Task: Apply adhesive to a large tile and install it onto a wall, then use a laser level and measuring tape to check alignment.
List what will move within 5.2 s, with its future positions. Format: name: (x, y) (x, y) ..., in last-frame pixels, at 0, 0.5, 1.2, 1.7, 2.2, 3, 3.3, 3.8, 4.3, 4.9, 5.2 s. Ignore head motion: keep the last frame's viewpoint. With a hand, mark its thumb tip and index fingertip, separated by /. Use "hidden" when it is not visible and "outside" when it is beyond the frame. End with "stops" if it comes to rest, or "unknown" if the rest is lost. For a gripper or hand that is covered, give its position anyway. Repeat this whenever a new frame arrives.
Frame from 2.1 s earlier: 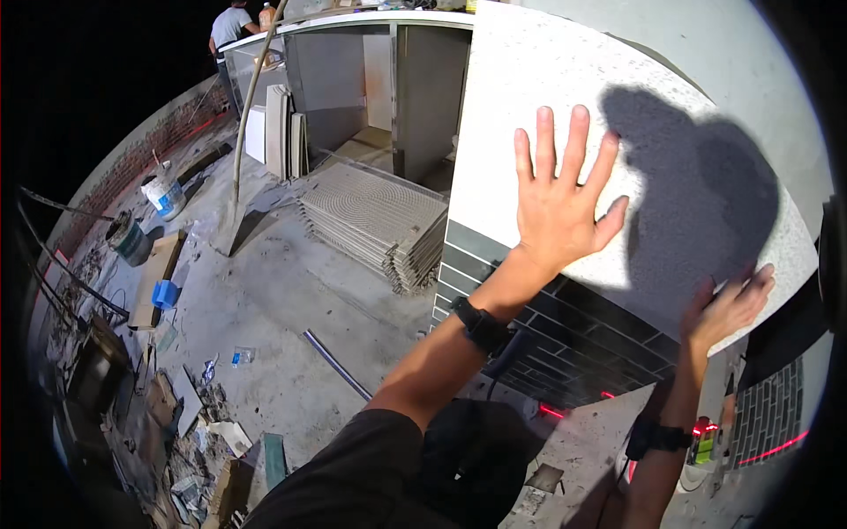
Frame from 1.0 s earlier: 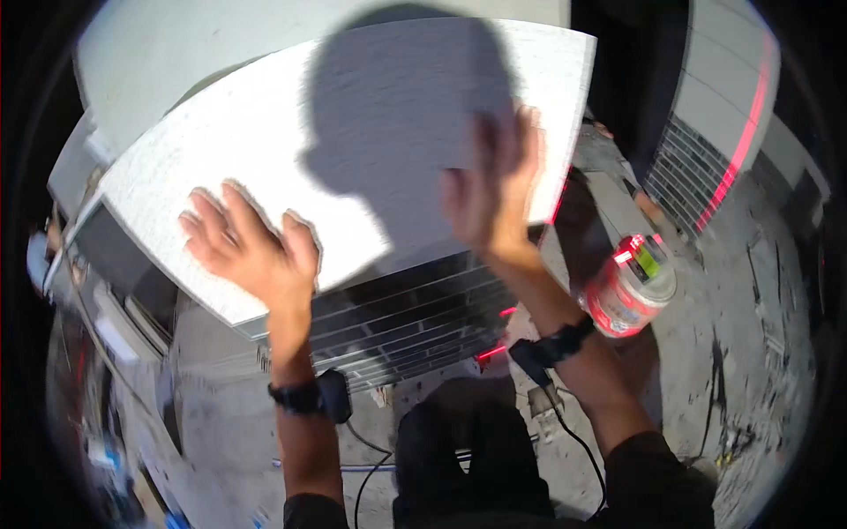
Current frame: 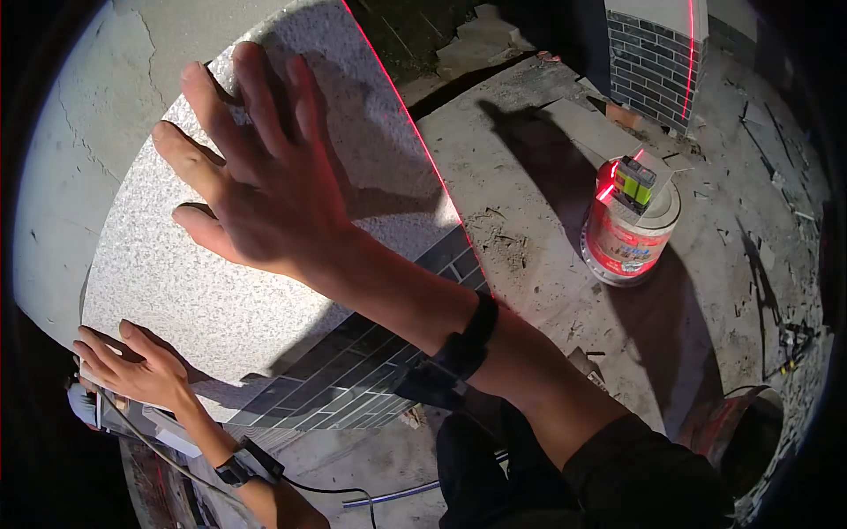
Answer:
large white speckled tile: (251, 212) (250, 212) (261, 230) (241, 259) (239, 252) (166, 308) (155, 318) (168, 309) (171, 310) (268, 235) (253, 239)
left hand: (124, 322)/(82, 325) (125, 323)/(83, 328) (230, 416)/(219, 422) (241, 417)/(238, 417) (236, 412)/(234, 413) (238, 410)/(238, 414) (238, 410)/(239, 413) (241, 409)/(239, 412) (244, 413)/(240, 414) (234, 412)/(238, 424) (234, 410)/(235, 423)
right hand: (192, 220)/(172, 136) (196, 215)/(176, 129) (458, 232)/(472, 223) (476, 210)/(490, 208) (480, 208)/(495, 204) (145, 427)/(148, 434) (127, 418)/(128, 432) (142, 393)/(141, 401) (131, 389)/(134, 390) (448, 251)/(470, 259) (464, 228)/(476, 220)

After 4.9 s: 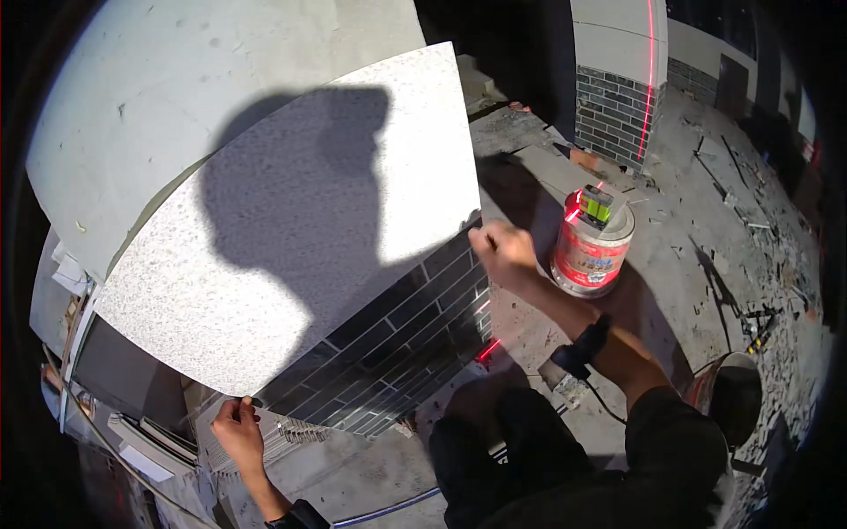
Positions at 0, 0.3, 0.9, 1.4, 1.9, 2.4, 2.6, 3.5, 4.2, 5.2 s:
large white speckled tile: (304, 225) (301, 220) (288, 215) (297, 207) (298, 199) (289, 216) (296, 220) (346, 165) (318, 199) (250, 223)
left hand: (247, 397)/(248, 412) (247, 395)/(246, 410) (247, 401)/(234, 411) (331, 310)/(301, 273) (339, 314)/(298, 277) (261, 389)/(216, 399) (257, 384)/(209, 395) (292, 229)/(249, 198) (296, 223)/(249, 188) (280, 241)/(237, 195)
right hand: (473, 234)/(487, 241) (476, 225)/(482, 222) (465, 229)/(476, 229) (373, 304)/(392, 304) (391, 281)/(410, 290) (469, 229)/(478, 224) (470, 227)/(477, 221) (301, 184)/(328, 176) (436, 252)/(462, 261) (442, 418)/(441, 417)

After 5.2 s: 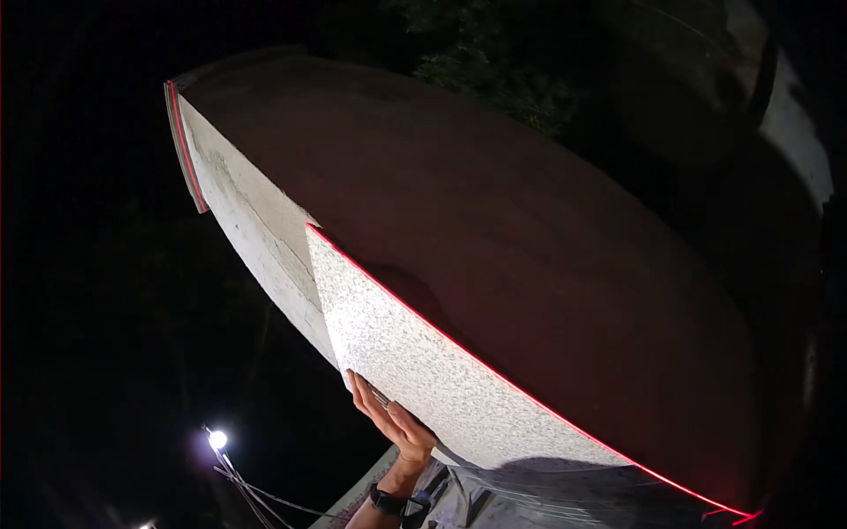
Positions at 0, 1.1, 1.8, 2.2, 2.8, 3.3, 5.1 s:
large white speckled tile: (417, 370) (430, 341) (434, 377) (455, 374) (454, 384) (452, 398) (452, 398)
left hand: (394, 403)/(359, 373) (427, 391)/(388, 364) (395, 408)/(357, 383) (423, 400)/(378, 377) (449, 395)/(403, 370) (446, 465)/(450, 454) outside/(488, 528)
right hand: outside (336, 402)/(342, 413) (361, 342)/(372, 364) (357, 341)/(373, 367) (362, 374)/(371, 376) (716, 454)/(702, 425) unknown

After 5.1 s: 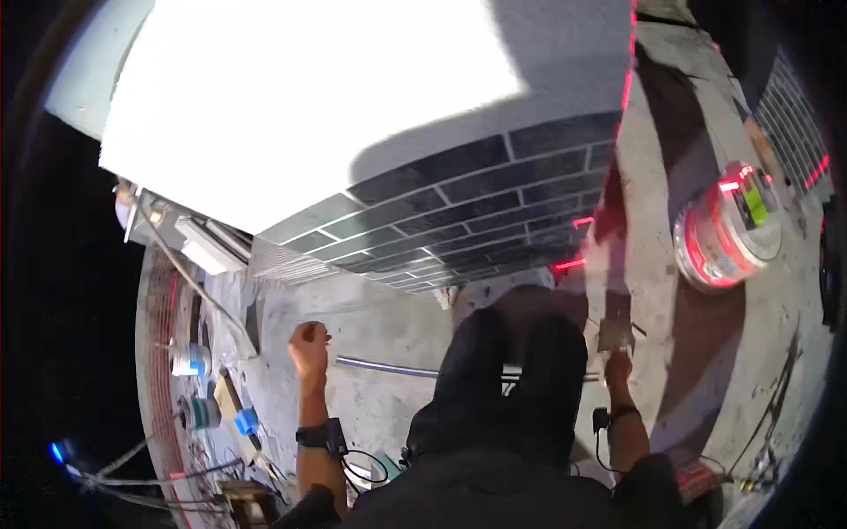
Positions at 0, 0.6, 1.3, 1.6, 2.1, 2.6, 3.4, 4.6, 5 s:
small white cross tile spacer: hidden hidden hidden hidden (608, 209) (483, 219) (518, 170) (502, 177) (422, 213)
left hand: (319, 326)/(319, 325) (343, 327)/(346, 331) (426, 155)/(399, 190) (553, 134)/(523, 149) (576, 170)/(548, 181) (482, 360)/(484, 361) (532, 424)/(521, 419) (537, 444)/(513, 430) (375, 325)/(385, 325)
right hand: (610, 360)/(612, 353) (615, 354)/(615, 354) (613, 347)/(611, 350) (600, 302)/(596, 311) (612, 214)/(607, 226) (491, 208)/(502, 220) (527, 171)/(527, 180) (515, 168)/(520, 189) (444, 202)/(443, 216)

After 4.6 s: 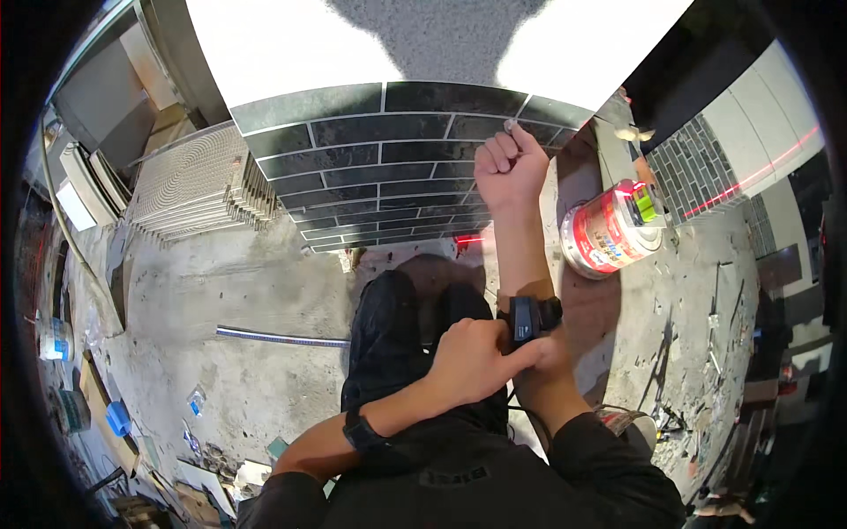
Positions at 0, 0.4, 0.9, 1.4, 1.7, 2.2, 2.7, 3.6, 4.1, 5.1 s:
large white speckled tile: (423, 42) (423, 42) outside outside outside outside outside outside outside (595, 10)
small white cross tile spacer: (510, 124) (468, 121) (315, 115) (258, 98) stops
left hand: (543, 345)/(499, 351) (334, 251)/(341, 254) (240, 102)/(227, 101) (239, 67)/(234, 77) (240, 61)/(236, 74) (237, 59)/(233, 70) (236, 57)/(233, 68) (230, 67)/(228, 74) outside (716, 7)/(694, 4)
right hand: (513, 123)/(516, 138) (480, 122)/(480, 132) (340, 115)/(340, 125) (275, 114)/(281, 119) (276, 115)/(282, 122) (277, 115)/(282, 117) (271, 115)/(275, 122) (309, 147)/(323, 147) (523, 218)/(516, 212) (597, 126)/(600, 124)

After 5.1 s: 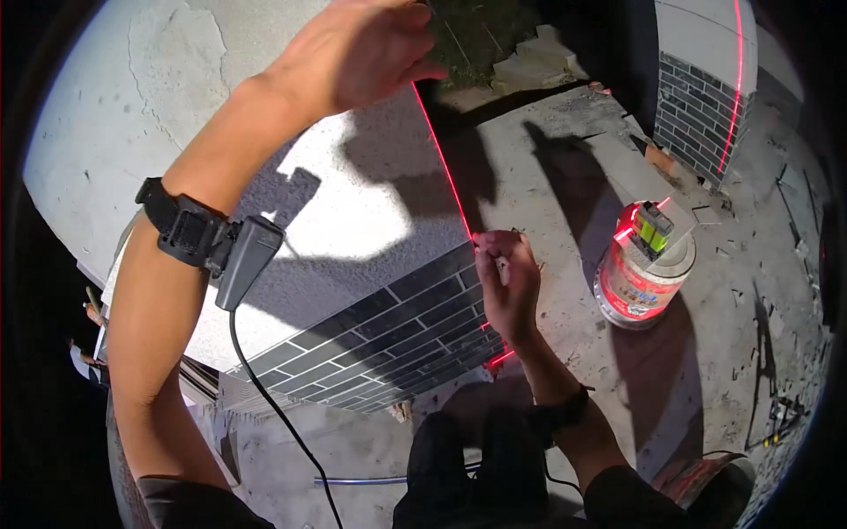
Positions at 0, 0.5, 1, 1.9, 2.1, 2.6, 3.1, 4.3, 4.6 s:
large white speckled tile: (318, 212) (326, 208) (326, 199) (320, 205) (314, 210) (287, 215) (265, 221) stops
small white cross tile spacer: (475, 243) (480, 245) (460, 251) (456, 246) (456, 245) hidden hidden hidden hidden
left hand: outside/(414, 14) outside/(415, 17) (426, 37)/(398, 37) (409, 37)/(385, 36) (401, 48)/(385, 42) (176, 348)/(175, 359) (237, 365)/(236, 366) (249, 364)/(250, 371) (249, 361)/(251, 368)
right hand: (482, 251)/(486, 243) (484, 249)/(489, 245) (462, 258)/(468, 252) (457, 254)/(462, 245) (457, 254)/(461, 245) (488, 225)/(497, 225) (504, 212)/(520, 219) (487, 226)/(497, 230) (488, 228)/(501, 229)

